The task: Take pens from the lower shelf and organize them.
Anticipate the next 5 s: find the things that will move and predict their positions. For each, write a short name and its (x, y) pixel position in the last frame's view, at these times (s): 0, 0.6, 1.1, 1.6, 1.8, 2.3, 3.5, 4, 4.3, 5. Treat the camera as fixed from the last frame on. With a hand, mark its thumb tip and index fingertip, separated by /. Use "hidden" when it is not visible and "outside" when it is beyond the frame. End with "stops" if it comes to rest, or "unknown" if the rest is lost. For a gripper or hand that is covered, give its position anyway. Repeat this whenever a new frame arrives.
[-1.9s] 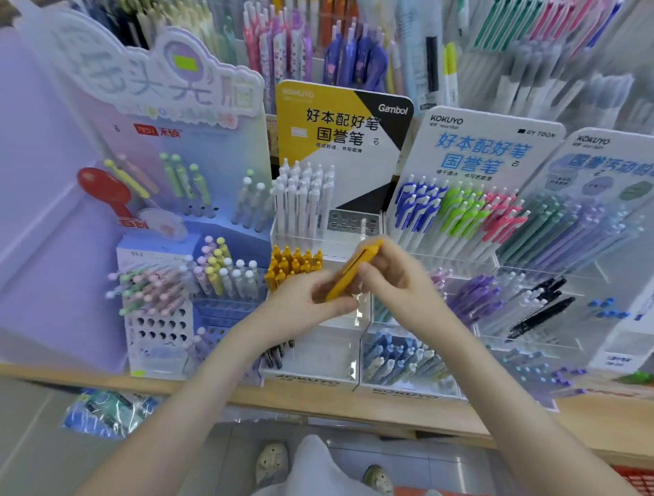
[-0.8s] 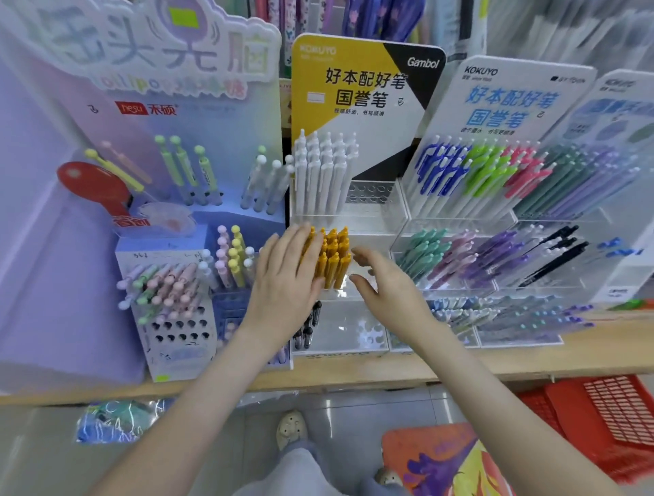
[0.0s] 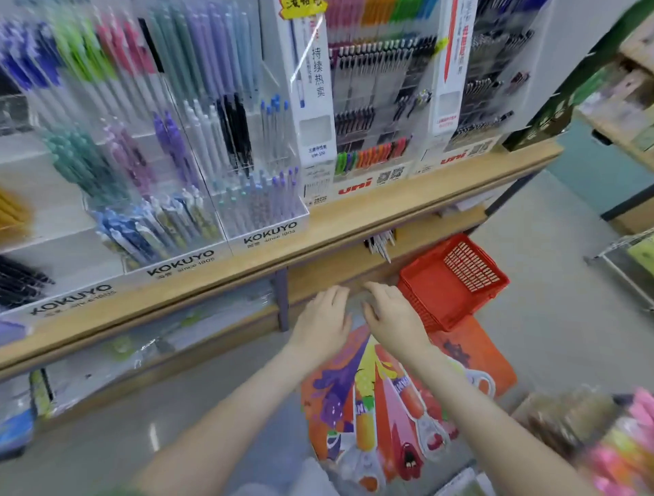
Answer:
black pen: hidden hidden hidden hidden (354, 239) (341, 261) (333, 261) (331, 261) (333, 261) (326, 271)
purple pen: hidden hidden hidden hidden hidden (336, 245) (323, 255) (322, 253) (322, 256) (316, 264)
white pen with pink clip: hidden hidden hidden (353, 227) (352, 230) (350, 235) (328, 253) (328, 251) (329, 254) (323, 262)
yellow pen: hidden hidden hidden hidden hidden (351, 230) (325, 249) (325, 247) (326, 250) (320, 259)
light pink pen: hidden hidden hidden hidden hidden (335, 207) (335, 207) (331, 214) (317, 226) (309, 242)
yellow pen: hidden hidden hidden hidden hidden hidden hidden hidden (349, 233) (335, 235)
black pen: hidden hidden hidden hidden hidden hidden (345, 228) (345, 228) (345, 228) (330, 232)
left hand: (347, 313)/(345, 291) (374, 279)/(371, 268) (361, 255)/(349, 241) (359, 243)/(350, 234) (353, 239)/(352, 234) (339, 246)/(344, 249) (328, 249)/(328, 246) (329, 249)/(326, 243) (330, 248)/(327, 245) (326, 256)/(322, 253)
right hand: (367, 308)/(365, 289) (394, 278)/(392, 268) (366, 248)/(367, 231) (361, 236)/(357, 225) (360, 243)/(350, 235) (352, 241)/(349, 231) (330, 253)/(327, 254) (339, 231)/(339, 228) (337, 248)/(332, 246) (337, 235)/(328, 228)

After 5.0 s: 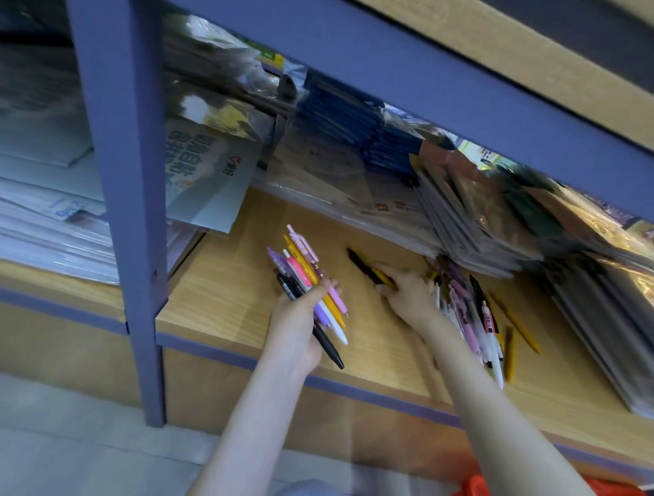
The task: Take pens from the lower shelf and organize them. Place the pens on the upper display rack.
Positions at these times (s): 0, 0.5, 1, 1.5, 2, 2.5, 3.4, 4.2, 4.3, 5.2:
black pen: (310, 320) (317, 319) (332, 325) (347, 333) (399, 437) hidden hidden hidden hidden hidden
purple pen: (298, 286) (300, 285) (311, 301) (334, 300) (405, 369) hidden hidden hidden hidden hidden
white pen with pink clip: (315, 297) (320, 295) (332, 312) (353, 327) (420, 439) hidden hidden hidden hidden hidden
yellow pen: (315, 282) (317, 280) (329, 299) (353, 312) (439, 405) hidden hidden hidden hidden hidden
light pink pen: (318, 270) (320, 269) (311, 280) (333, 288) (390, 387) (634, 305) outside hidden hidden hidden
yellow pen: (377, 270) (339, 247) (339, 299) (363, 311) (461, 383) hidden hidden hidden hidden hidden
black pen: (367, 270) (342, 267) (341, 294) (361, 301) (453, 416) hidden hidden hidden hidden hidden
black pen: hidden hidden hidden (386, 302) (473, 429) hidden hidden hidden hidden hidden
left hand: (331, 282)/(327, 275) (336, 276)/(331, 273) (355, 286)/(351, 287) (377, 299)/(374, 299) (474, 419)/(472, 401) unknown
right hand: (379, 281)/(370, 259) (349, 270)/(342, 262) (369, 297)/(357, 294) (388, 303)/(383, 294) (454, 372)/(459, 385) unknown

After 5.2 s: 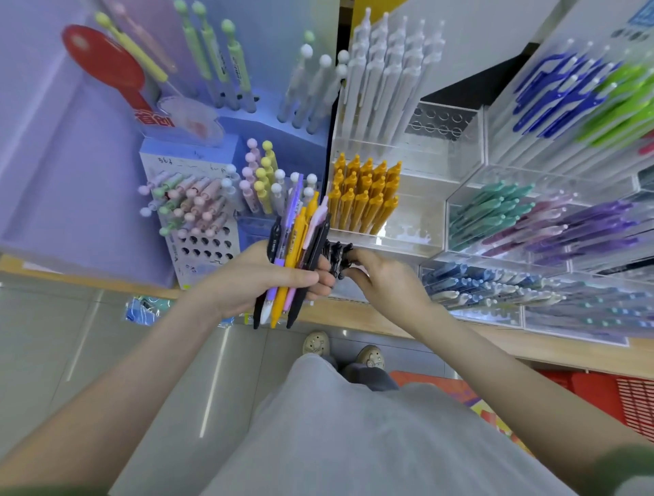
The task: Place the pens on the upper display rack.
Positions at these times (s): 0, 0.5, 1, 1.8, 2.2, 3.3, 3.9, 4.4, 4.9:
black pen: (266, 274) (278, 270) (259, 283) (303, 281) (488, 281) (499, 258) (470, 256) (321, 207) (296, 206)
purple pen: (285, 237) (294, 231) (268, 245) (325, 244) (525, 246) (522, 225) (497, 230) (334, 172) (303, 173)
white pen with pink clip: (275, 276) (288, 281) (269, 294) (314, 285) (508, 285) (533, 247) (508, 239) (347, 191) (319, 185)
yellow pen: (289, 264) (300, 262) (279, 271) (325, 276) (515, 282) (530, 250) (502, 256) (356, 178) (330, 168)
light pink pen: (307, 251) (317, 247) (293, 258) (344, 263) (563, 274) (547, 218) hidden hidden hidden
yellow pen: (300, 245) (311, 242) (286, 251) (340, 258) (548, 261) (542, 230) (525, 222) (460, 149) (425, 173)
black pen: (308, 272) (373, 256) (356, 274) hidden hidden hidden hidden hidden hidden
left hand: (317, 279)/(328, 265) (327, 275)/(338, 263) (309, 281)/(319, 267) (354, 294)/(364, 283) (543, 307)/(562, 299) (560, 245)/(543, 253) (540, 251)/(527, 251) (377, 187)/(388, 183) (345, 179)/(363, 170)
right hand: (347, 267)/(350, 250) (396, 226)/(395, 225) (362, 265)/(364, 256) (379, 262)/(383, 237) (620, 247)/(596, 230) (558, 209)/(548, 197) (548, 203)/(556, 206) (516, 117)/(513, 102) (447, 155)/(432, 147)

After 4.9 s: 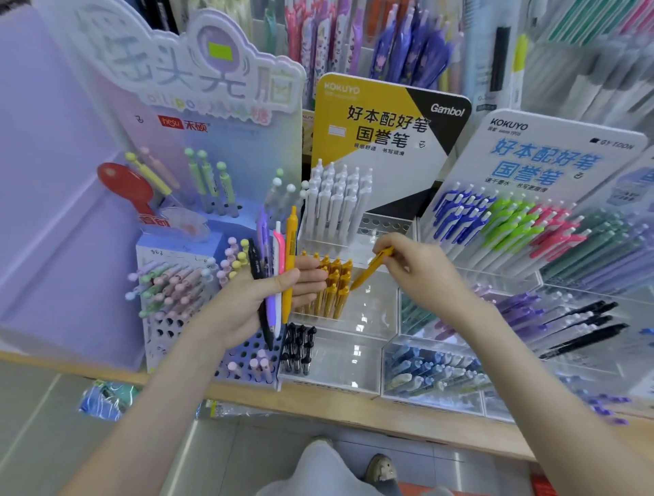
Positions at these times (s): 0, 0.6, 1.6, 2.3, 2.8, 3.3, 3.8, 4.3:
black pen: (260, 295) (292, 306) (287, 323) (367, 320) (446, 291) (449, 297) (455, 312) (435, 322)
purple pen: (267, 268) (302, 278) (293, 295) (383, 294) (465, 265) (464, 270) (474, 288) (573, 306)
white pen with pink clip: (278, 278) (312, 292) (306, 307) (396, 314) (621, 257) (560, 253) (551, 253) hidden
yellow pen: (289, 264) (322, 282) (368, 278) hidden hidden hidden hidden hidden
yellow pen: (371, 268) (357, 271) hidden hidden hidden hidden hidden hidden
left hand: (300, 273)/(317, 266) (336, 289)/(350, 285) (330, 302)/(338, 292) (417, 315)/(426, 309) (499, 279)/(512, 279) (506, 285)/(511, 280) (512, 308)/(521, 309) (489, 322)/(494, 321)
right hand: (386, 254)/(375, 248) (361, 270)/(357, 257) (376, 265)/(369, 261) (405, 282)/(393, 254) (646, 234)/outside (564, 246)/(562, 238) (525, 248)/(536, 217) (600, 272)/(594, 268)

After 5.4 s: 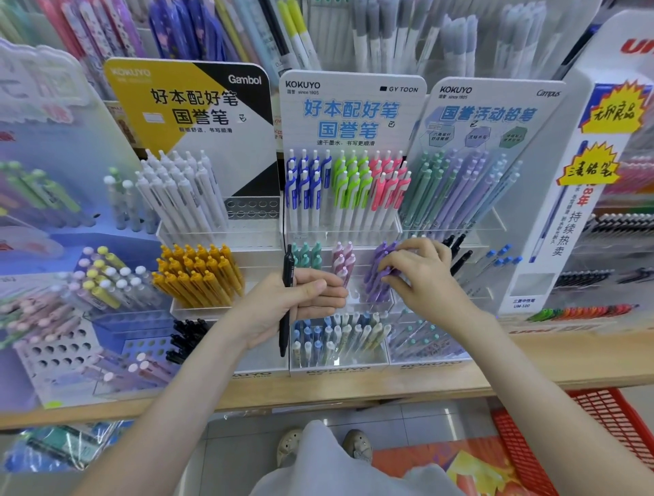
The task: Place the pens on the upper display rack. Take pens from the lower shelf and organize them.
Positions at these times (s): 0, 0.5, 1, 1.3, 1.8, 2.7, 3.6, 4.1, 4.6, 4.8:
black pen: (286, 301) (288, 313) (230, 310) (219, 327) (212, 330) hidden hidden hidden hidden hidden
bunch of mostly white pens: hidden hidden hidden hidden hidden hidden (493, 354) (465, 352) (464, 366) (463, 366)
left hand: (326, 285)/(342, 283) (333, 313)/(336, 317) (196, 355)/(194, 326) (197, 352)/(187, 316) (199, 352)/(188, 316) (536, 488)/(533, 464) (475, 382)/(467, 362) (473, 364)/(463, 347) (463, 356)/(460, 353) (463, 356)/(465, 357)
right hand: (388, 281)/(387, 273) (299, 292)/(287, 281) (231, 307)/(229, 300) (221, 324)/(223, 317) (216, 330)/(216, 310) (543, 491)/(537, 480) (489, 372)/(494, 361) (471, 361)/(466, 351) (465, 363)/(462, 361) (464, 362)/(465, 358)

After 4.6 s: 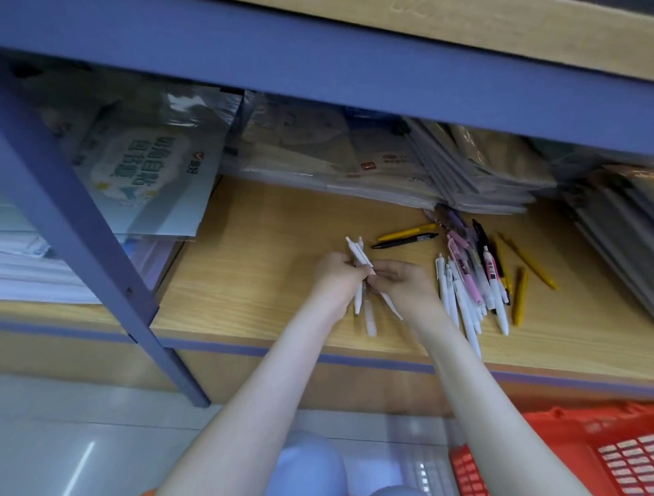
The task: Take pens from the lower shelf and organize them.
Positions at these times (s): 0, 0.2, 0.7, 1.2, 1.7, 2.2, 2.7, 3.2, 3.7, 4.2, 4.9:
bunch of mostly white pens: (366, 283) (360, 276) (318, 271) (297, 276) (320, 286) (366, 292) (391, 296) (388, 281) (385, 280) (376, 287) (329, 288)
yellow pen: (407, 232) (407, 232) (407, 232) (349, 246) (341, 266) (377, 274) (401, 280) (390, 272) (379, 271) (368, 278) (322, 284)
black pen: (405, 241) (405, 241) (405, 241) (362, 265) (346, 275) (388, 289) (411, 294) (396, 276) (386, 276) (379, 289) (344, 301)
white pens: hidden hidden (465, 310) (465, 310) (465, 310) (465, 310) (430, 282) (409, 258) (417, 280) (407, 299) (333, 272)
light pink pen: (465, 271) (465, 271) (465, 271) (465, 271) (465, 271) (465, 271) (465, 271) (465, 271) (465, 271) (418, 276) (351, 265)
left hand: (368, 265)/(367, 266) (367, 260)/(371, 264) (337, 255)/(330, 239) (307, 256)/(312, 256) (332, 272)/(336, 268) (391, 278)/(389, 278) (414, 286)/(410, 284) (408, 269)/(411, 264) (408, 277)/(402, 265) (401, 288)/(398, 276) (363, 277)/(365, 276)
right hand: (368, 277)/(359, 266) (362, 269)/(363, 254) (347, 266)/(335, 263) (347, 288)/(343, 282) (346, 288)/(344, 259) (407, 280)/(405, 256) (425, 307)/(414, 284) (414, 285)/(402, 263) (422, 289)/(417, 261) (433, 293)/(437, 290) (353, 291)/(366, 298)

